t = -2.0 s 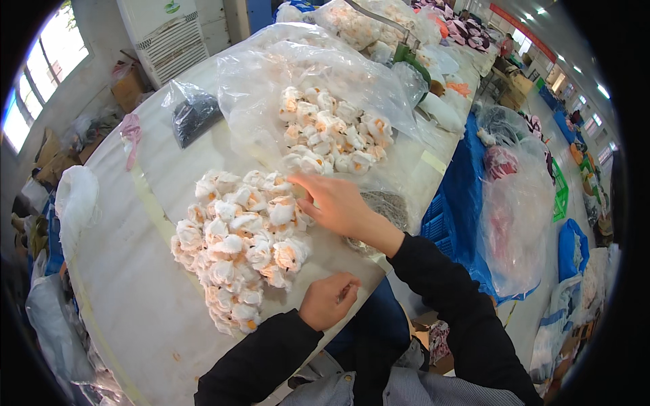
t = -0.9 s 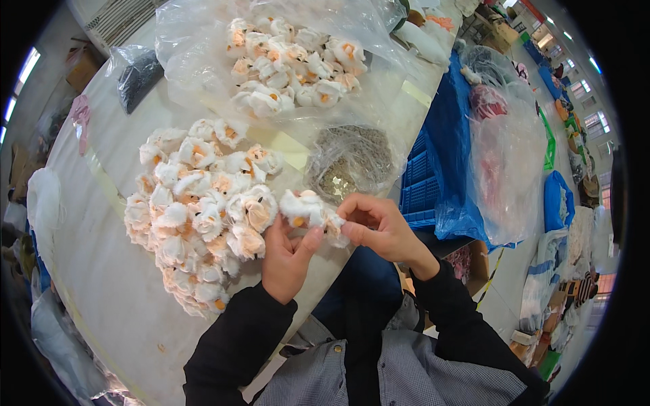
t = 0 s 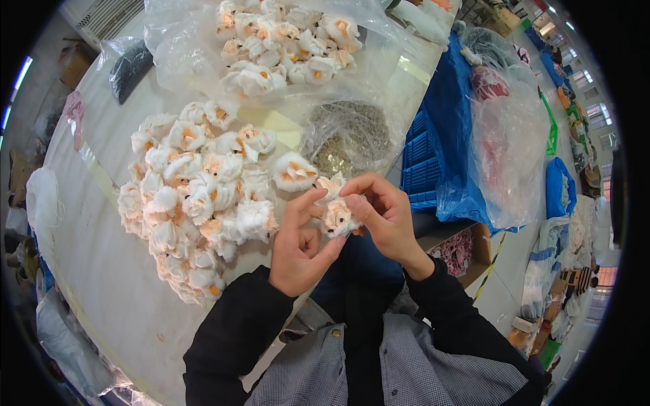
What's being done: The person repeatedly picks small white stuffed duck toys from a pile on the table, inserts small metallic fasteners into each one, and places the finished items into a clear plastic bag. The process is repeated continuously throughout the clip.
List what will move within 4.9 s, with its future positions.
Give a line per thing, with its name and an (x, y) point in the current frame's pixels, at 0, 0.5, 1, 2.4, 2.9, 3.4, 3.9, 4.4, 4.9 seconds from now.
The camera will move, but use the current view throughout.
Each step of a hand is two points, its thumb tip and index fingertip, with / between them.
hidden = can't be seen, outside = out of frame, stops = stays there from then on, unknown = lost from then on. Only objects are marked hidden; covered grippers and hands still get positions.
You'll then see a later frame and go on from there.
small white plush duck piece: (338, 218) (337, 220) (331, 229) (316, 243) stops
left hand: (335, 244)/(319, 193) (331, 234)/(338, 224) (336, 239)/(337, 218) (323, 238)/(319, 236) (321, 236)/(321, 232) stops
right hand: (351, 197)/(343, 195) (339, 203)/(339, 200) (341, 229)/(347, 223) (346, 198)/(349, 197) (326, 165)/(328, 159) (325, 166)/(326, 162) (333, 200)/(331, 191) (332, 223)/(325, 214) (333, 228)/(327, 224)

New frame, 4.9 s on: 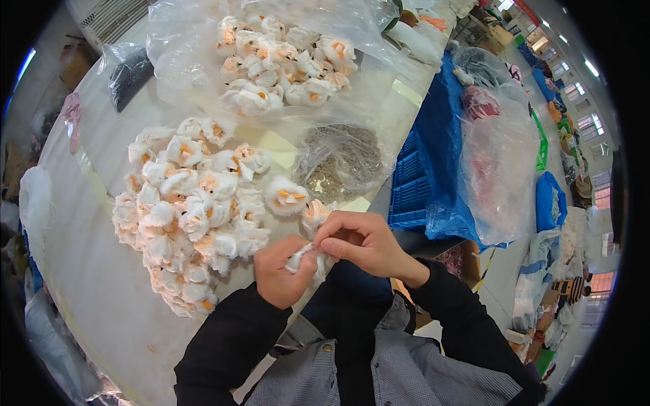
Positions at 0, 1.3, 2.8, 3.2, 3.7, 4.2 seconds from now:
small white plush duck piece: (309, 261) (315, 264) (314, 239) (324, 231) (323, 237) (322, 238)
left hand: (311, 253)/(310, 250) (319, 258)/(318, 255) (321, 251)/(315, 233) (322, 252)/(315, 235) (315, 249)/(302, 234) (311, 246)/(311, 235)
right hand: (325, 247)/(319, 243) (328, 254)/(333, 248) (337, 241)/(338, 232) (339, 230)/(339, 206) (335, 239)/(338, 229) (338, 237)/(344, 227)

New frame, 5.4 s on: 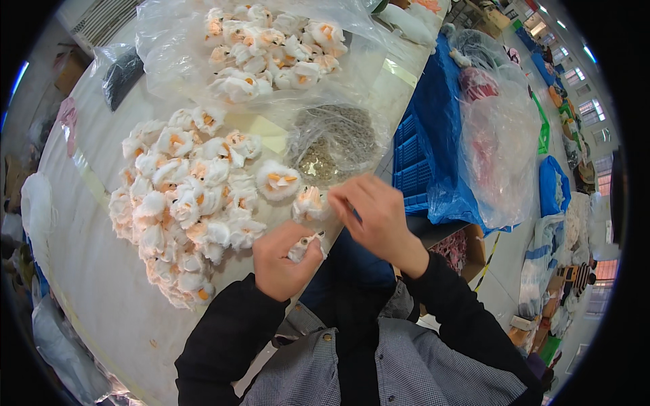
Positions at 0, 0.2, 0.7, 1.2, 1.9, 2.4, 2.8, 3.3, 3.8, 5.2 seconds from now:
right hand: (332, 200)/(336, 194) (325, 158)/(326, 151) (316, 153)/(317, 146) (333, 163)/(336, 162) (322, 159)/(323, 153) (319, 152)/(318, 147) (327, 227)/(324, 225) (322, 234)/(320, 227) (323, 235)/(323, 228) (323, 243)/(323, 235)

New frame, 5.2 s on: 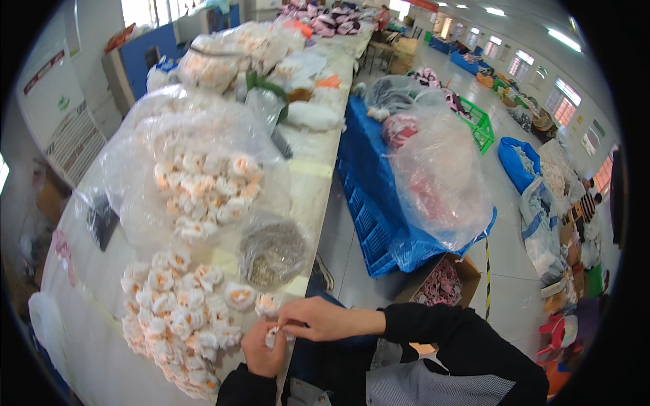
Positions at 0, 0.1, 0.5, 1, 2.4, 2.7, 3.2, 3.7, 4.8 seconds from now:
small white plush duck piece: (272, 336) (271, 339) (224, 334) hidden hidden hidden hidden hidden hidden
large clear plastic bag of plush ducks: (195, 167) (195, 167) (195, 167) (195, 167) (183, 172) (176, 169) (176, 181) (175, 184) (176, 188)
left hand: (282, 330)/(278, 327) (281, 332)/(277, 329) (235, 329)/(230, 325) (182, 211)/(141, 185) (105, 206)/(110, 224) (86, 201)/(94, 219) (102, 221)/(109, 236) (129, 259)/(105, 241) (113, 261)/(119, 266)
right hand: (286, 331)/(285, 325) (288, 334)/(287, 328) (335, 328)/(335, 325) (390, 305)/(388, 309) (290, 170)/(300, 184) (287, 146)/(299, 161) (251, 175)/(262, 176) (200, 139)/(196, 153) (217, 218)/(198, 191)

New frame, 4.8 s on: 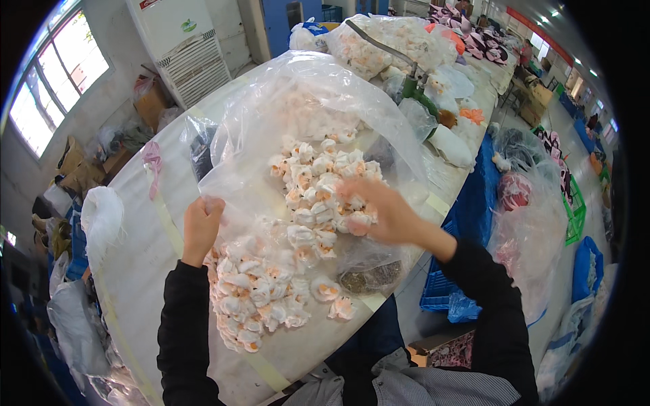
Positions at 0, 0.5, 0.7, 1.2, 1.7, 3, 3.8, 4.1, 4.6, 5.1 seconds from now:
large clear plastic bag of plush ducks: (310, 162) (311, 159) (312, 154) (318, 116) (301, 83) (289, 94) (302, 158) (299, 162) (294, 165) (304, 164)
left hand: (218, 202)/(220, 207) (207, 195)/(216, 216) (198, 187)/(209, 207) (160, 127)/(182, 139) (127, 102)/(152, 100) (104, 122)/(127, 117) (176, 202)/(197, 217) (204, 203)/(219, 208) (213, 207)/(202, 192) (232, 316)/(207, 281)
right hand: (349, 219)/(341, 186) (369, 263)/(368, 258) (374, 245)/(377, 244) (424, 163)/(428, 165) (434, 61)/(438, 62) (399, 95)/(399, 94) (325, 183)/(326, 155) (318, 160)/(315, 143) (313, 142)/(313, 140) (315, 146)/(316, 144)

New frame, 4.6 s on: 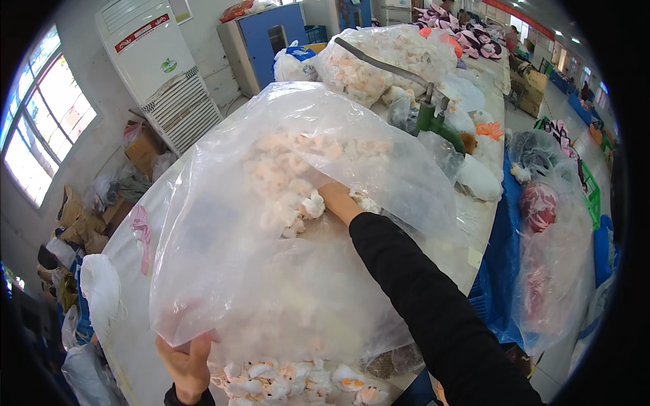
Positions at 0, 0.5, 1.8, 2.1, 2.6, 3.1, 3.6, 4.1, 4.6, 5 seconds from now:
small white and peach plush duck piece: (372, 395) (372, 395) (370, 388) (376, 402) outside outside outside outside outside (358, 403)
large clear plastic bag of plush ducks: (300, 218) (314, 219) stops
left hand: (203, 331)/(189, 301) outside/(215, 397) (358, 403)/(357, 391) (359, 402)/(366, 393) outside/(362, 402) outside/(366, 402) outside/(378, 403) (374, 404)/(376, 400) (359, 398)/(363, 400) (359, 396)/(363, 395)
right hand: (318, 191)/(319, 187) (321, 197)/(323, 193) (377, 394)/(383, 385) (384, 402)/(386, 396) outside (379, 405)/(379, 402) (381, 404)/(382, 401) (377, 399)/(379, 397) (386, 350)/(388, 346) (383, 348)/(385, 344)

